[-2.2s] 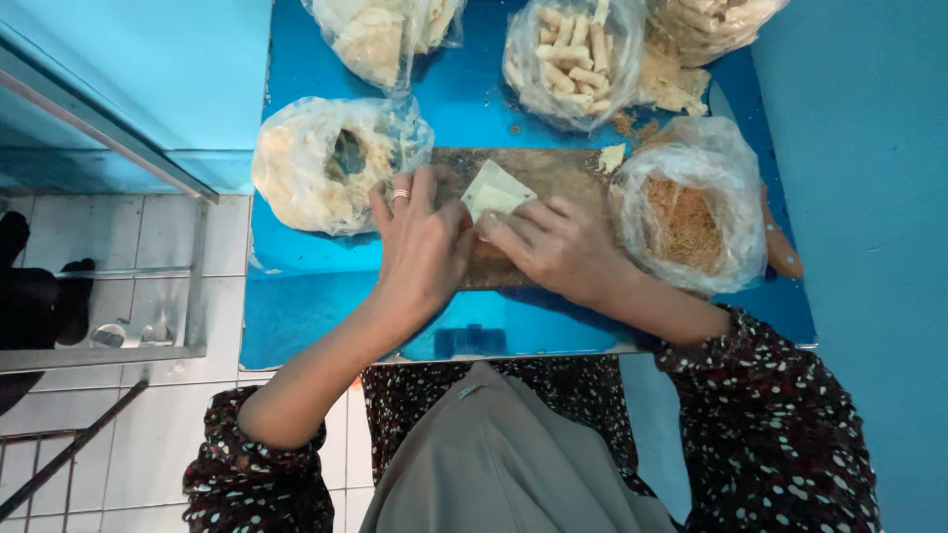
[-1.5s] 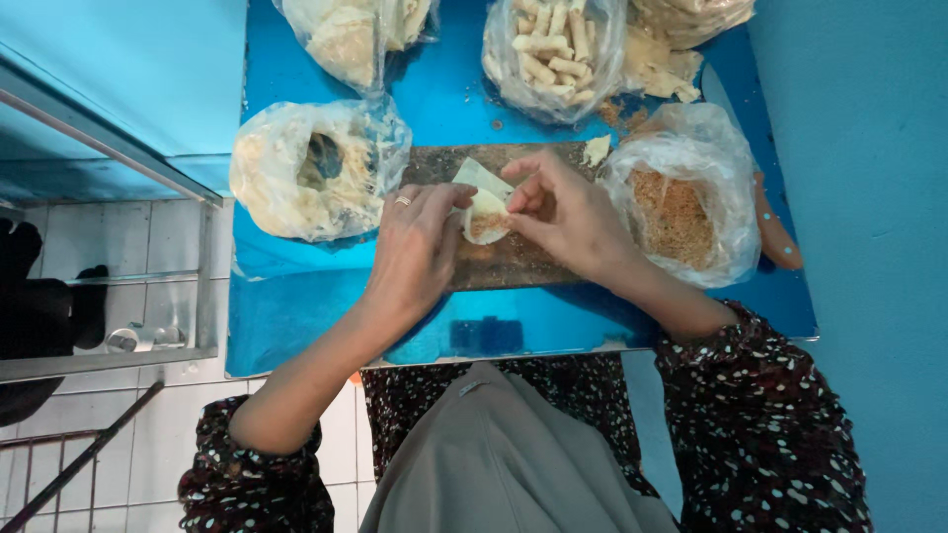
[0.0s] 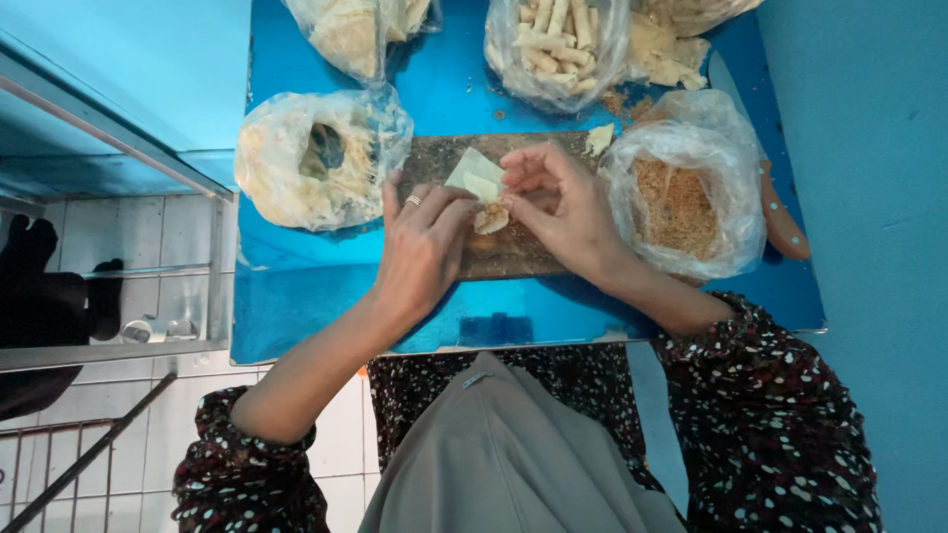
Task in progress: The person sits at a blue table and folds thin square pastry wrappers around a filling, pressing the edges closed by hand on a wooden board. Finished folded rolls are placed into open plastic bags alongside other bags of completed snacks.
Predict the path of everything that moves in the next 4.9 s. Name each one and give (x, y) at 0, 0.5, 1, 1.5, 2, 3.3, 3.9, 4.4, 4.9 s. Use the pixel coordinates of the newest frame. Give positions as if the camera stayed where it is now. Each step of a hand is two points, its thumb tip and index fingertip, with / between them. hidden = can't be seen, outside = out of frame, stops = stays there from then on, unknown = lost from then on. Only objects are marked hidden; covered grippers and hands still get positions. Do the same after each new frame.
left hand: (464, 221)/(473, 213) (475, 233)/(480, 206) (461, 209)/(460, 177) (468, 209)/(469, 177) (467, 208)/(465, 173) (466, 206)/(462, 202) (464, 231)/(462, 200) (449, 214)/(437, 202) (453, 213)/(443, 209)
right hand: (505, 203)/(509, 165) (504, 206)/(502, 175) (497, 228)/(488, 187) (488, 204)/(487, 172) (488, 200)/(500, 165) (492, 206)/(496, 181) (484, 200)/(489, 158) (490, 200)/(489, 174) (489, 198)/(490, 182)

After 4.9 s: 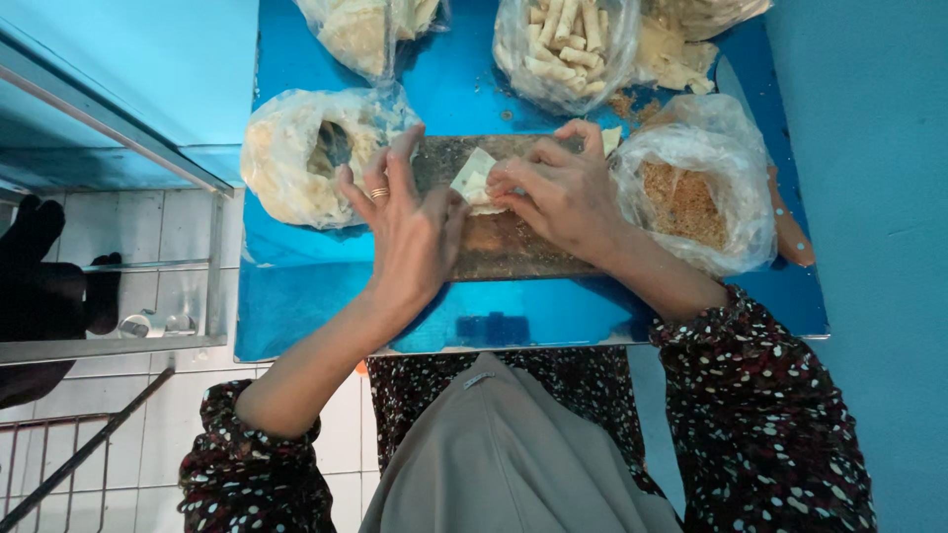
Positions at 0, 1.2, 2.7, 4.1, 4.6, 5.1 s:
filled pastry wrapper roll: (477, 195) (483, 181) (477, 171) (471, 141) (496, 180) (489, 185)
left hand: (459, 212)/(449, 208) (471, 191)/(467, 187) (464, 194)/(465, 176) (464, 206)/(443, 141) (476, 191)/(472, 169) (472, 191)/(463, 180)
right hand: (495, 197)/(497, 181) (490, 193)/(489, 180) (484, 176)/(487, 153) (472, 148)/(471, 108) (492, 173)/(472, 123) (479, 200)/(471, 111)

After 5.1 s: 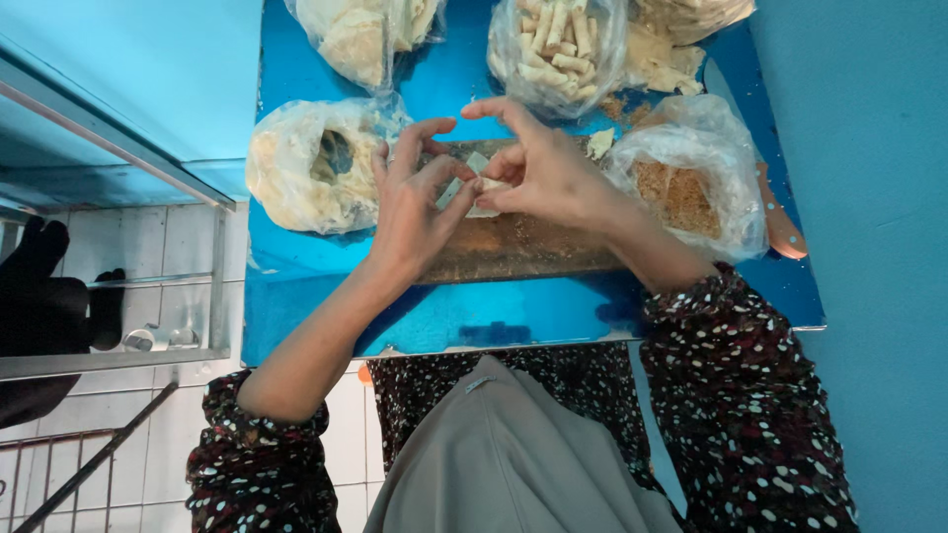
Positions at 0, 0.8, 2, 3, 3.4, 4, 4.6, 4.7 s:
filled pastry wrapper roll: (490, 185) hidden (470, 201) (483, 189) (478, 189) (477, 183) stops
left hand: (473, 192)/(466, 181) (486, 215)/(484, 209) (452, 209)/(442, 198) (473, 196)/(469, 175) (463, 212)/(461, 204) (463, 190)/(459, 181) (466, 204)/(460, 188) (463, 188)/(461, 179)
right hand: (481, 200)/(471, 115) (667, 153)/(664, 123) (484, 212)/(464, 190) (509, 176)/(515, 134) (495, 193)/(490, 160) (481, 185)/(487, 159) (479, 176)/(483, 157) (478, 176)/(478, 150)

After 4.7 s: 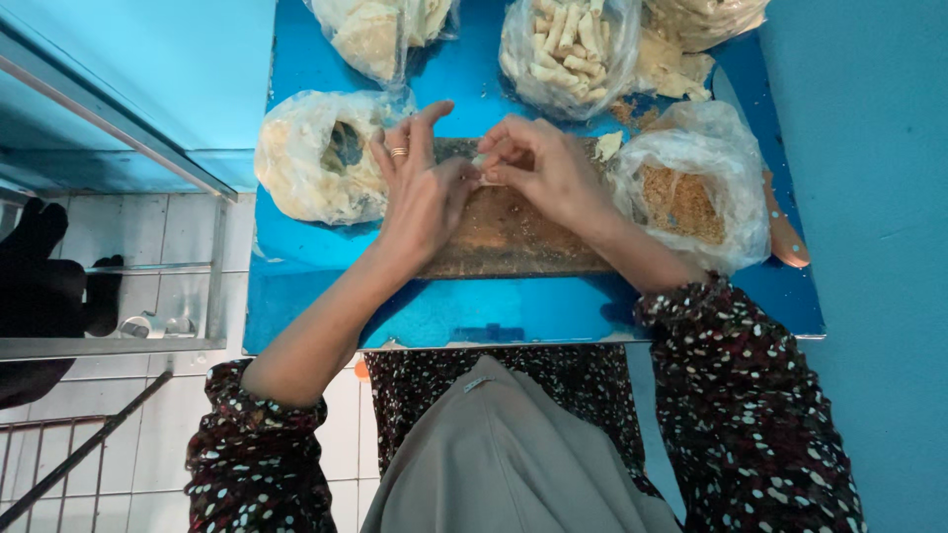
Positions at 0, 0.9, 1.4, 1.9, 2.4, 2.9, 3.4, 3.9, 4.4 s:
filled pastry wrapper roll: (483, 175) (482, 167) (473, 164) (467, 152) hidden hidden hidden hidden (547, 134)
stack of pastry wrappers: hidden hidden hidden hidden hidden hidden (355, 33) (453, 38) (602, 136)
left hand: (470, 184)/(468, 175) (464, 181)/(463, 172) (405, 110)/(416, 86) (389, 104)/(388, 74) (192, 256)/(146, 242) (267, 232)/(190, 217) (280, 236)/(219, 212) (283, 241)/(224, 231) (286, 240)/(236, 226)
right hand: (486, 173)/(487, 147) (487, 169)/(487, 153) (485, 143)/(469, 125) (468, 154)/(457, 107) (576, 36)/outside outside (345, 30)/outside (454, 38)/outside (611, 139)/(611, 97)

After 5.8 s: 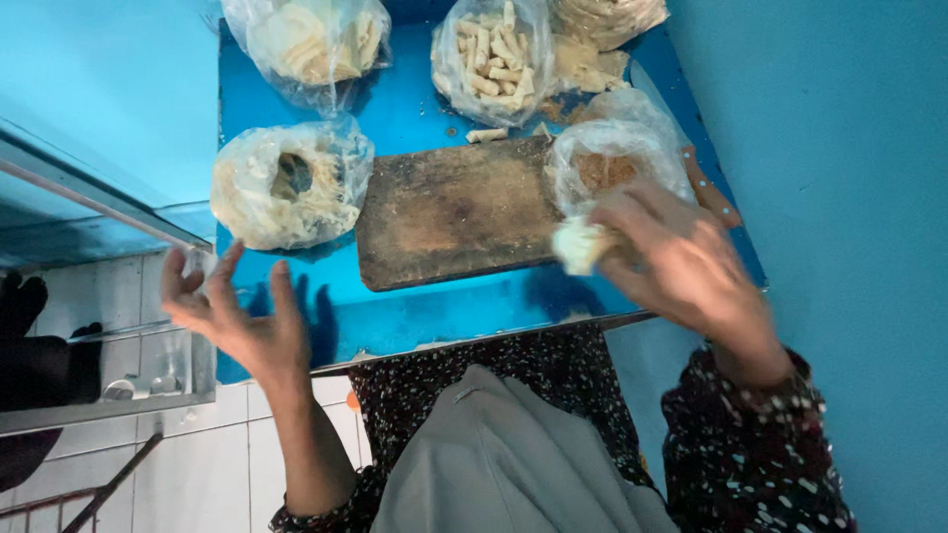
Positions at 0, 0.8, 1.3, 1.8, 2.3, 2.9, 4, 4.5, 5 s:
filled pastry wrapper roll: (486, 135) (480, 128) (480, 115) hidden hidden hidden hidden hidden hidden
stack of pastry wrappers: (582, 243) (482, 218) stops
small plastic bag of rolls: (492, 62) (492, 62) (492, 62) (492, 62) (514, 39) (519, 36) (513, 31) outside outside
left hand: (282, 267)/(246, 250) (424, 288)/(391, 255) (411, 287)/(385, 256) (468, 98)/(456, 86) (501, 29)/(499, 2) (521, 44)/(519, 22) outside unknown
right hand: (609, 261)/(592, 224) (499, 141)/(491, 117) (491, 120)/(486, 92) (537, 72)/(522, 59) (547, 46)/(548, 25) (545, 29)/(535, 32) (535, 16)/outside outside outside

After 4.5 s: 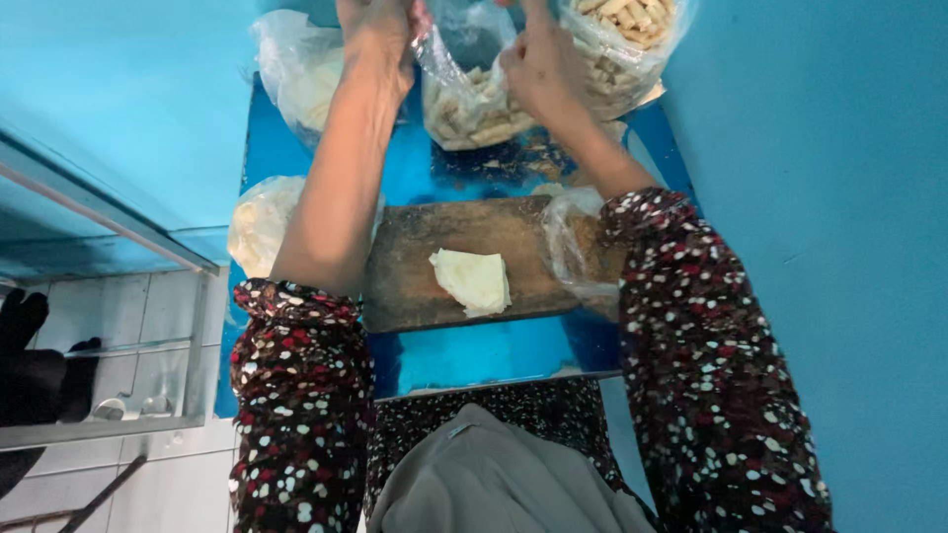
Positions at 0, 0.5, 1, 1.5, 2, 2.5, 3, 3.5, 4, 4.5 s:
small plastic bag of rolls: (474, 89) (478, 100) (478, 98) (476, 117) (472, 125) (472, 132) (483, 108) (485, 108) (485, 115) (467, 121)
right hand: (503, 35)/outside (517, 72)/(528, 17) (526, 42)/(529, 22) (498, 67)/(495, 84) (511, 62)/(519, 75) (511, 131)/(497, 125) (486, 67)/(481, 58) (471, 83)/(468, 72) (462, 80)/(465, 70) (565, 147)/(557, 151)

